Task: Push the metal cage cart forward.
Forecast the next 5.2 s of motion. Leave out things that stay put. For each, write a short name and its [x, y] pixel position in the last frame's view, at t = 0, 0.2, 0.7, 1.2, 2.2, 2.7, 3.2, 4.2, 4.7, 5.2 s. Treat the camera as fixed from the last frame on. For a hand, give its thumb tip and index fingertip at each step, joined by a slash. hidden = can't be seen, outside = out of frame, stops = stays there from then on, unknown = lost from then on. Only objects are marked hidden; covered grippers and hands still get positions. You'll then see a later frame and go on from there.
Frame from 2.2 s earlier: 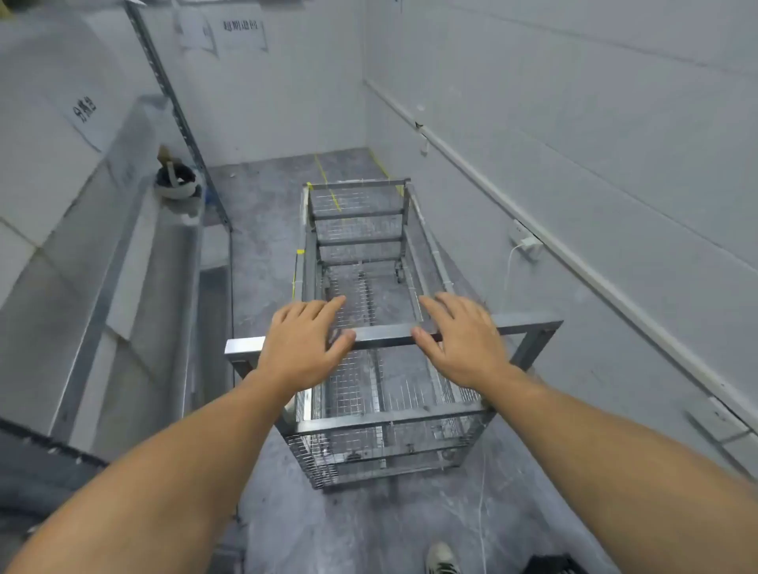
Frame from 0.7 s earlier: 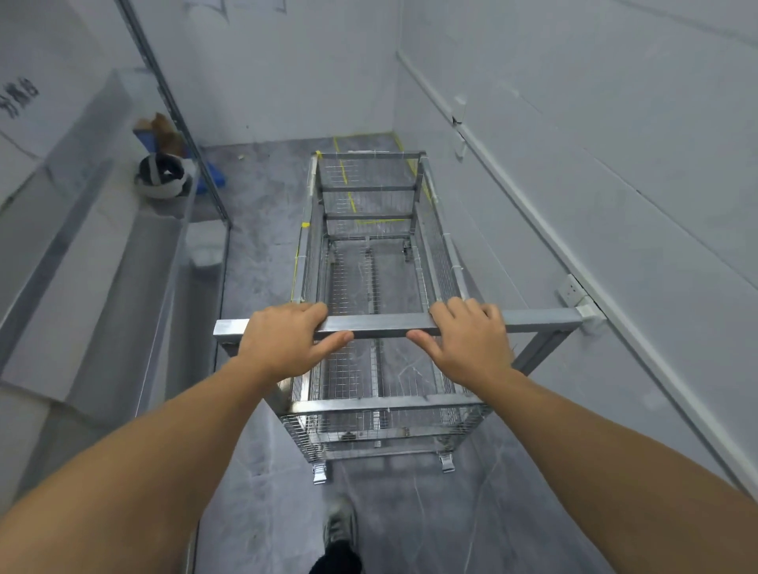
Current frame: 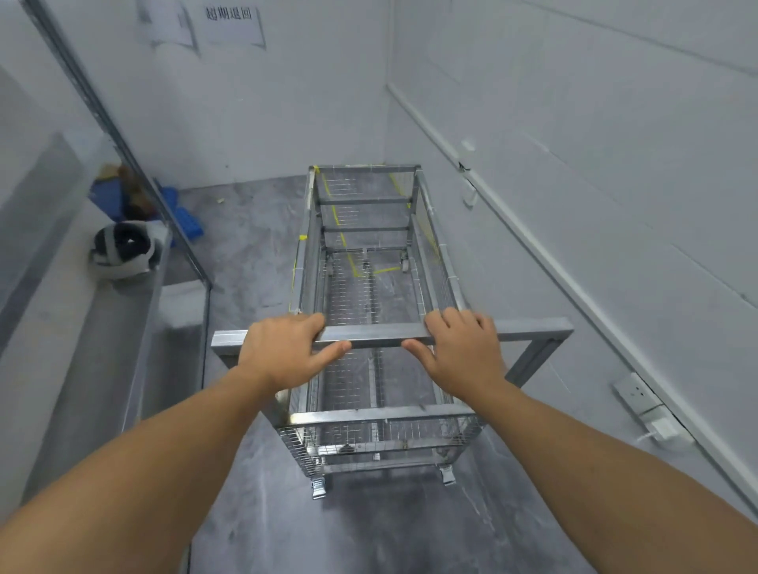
metal wire cage cart: [372, 310] [365, 262] [365, 174] [353, 128] [352, 84] [353, 77] [351, 78] [353, 77] [347, 78] [326, 79]
left hand: [347, 341]/[308, 341] [339, 285]/[305, 288] [336, 186]/[312, 191] [338, 136]/[318, 141] [338, 88]/[324, 93] [342, 83]/[328, 87] [343, 79]/[328, 86] [343, 82]/[328, 85] [340, 79]/[328, 87] [315, 82]/[309, 86]
right hand: [407, 338]/[436, 333] [392, 284]/[417, 284] [376, 191]/[396, 195] [370, 140]/[388, 148] [364, 95]/[377, 99] [367, 85]/[380, 91] [367, 86]/[380, 90] [367, 87]/[380, 89] [367, 85]/[378, 89] [330, 82]/[342, 88]

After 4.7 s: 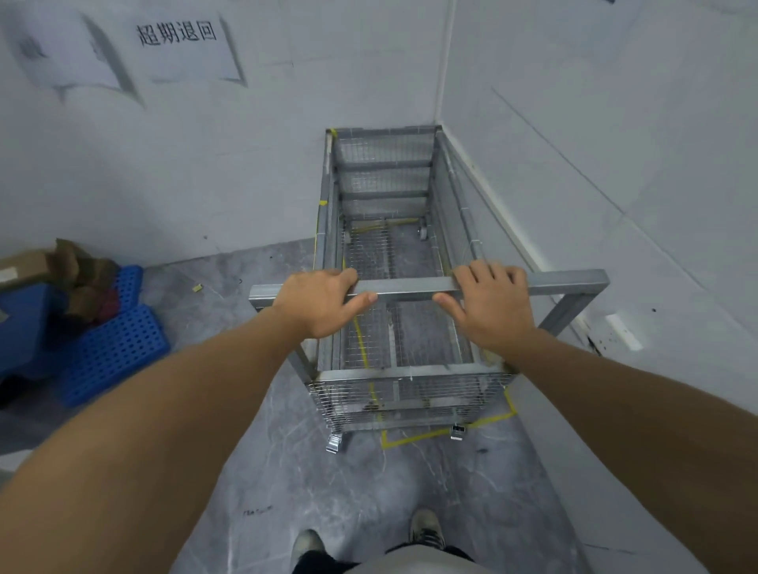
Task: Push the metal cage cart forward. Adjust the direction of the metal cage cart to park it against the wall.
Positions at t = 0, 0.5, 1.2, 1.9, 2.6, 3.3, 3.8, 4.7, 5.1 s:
metal wire cage cart: [391, 270] [339, 277] [343, 269] [348, 270] [330, 269] [299, 245] [306, 235] [378, 228] [413, 231]
left hand: [373, 292]/[344, 292] [311, 297]/[298, 290] [319, 296]/[298, 291] [317, 297]/[299, 293] [308, 299]/[317, 283] [297, 297]/[313, 279] [307, 299]/[323, 282] [409, 289]/[423, 269] [442, 275]/[454, 258]
right hand: [439, 292]/[463, 282] [347, 294]/[376, 283] [346, 291]/[378, 289] [347, 292]/[378, 286] [349, 289]/[372, 283] [386, 278]/[435, 287] [408, 277]/[450, 288] [495, 252]/[508, 264] [520, 242]/[549, 252]

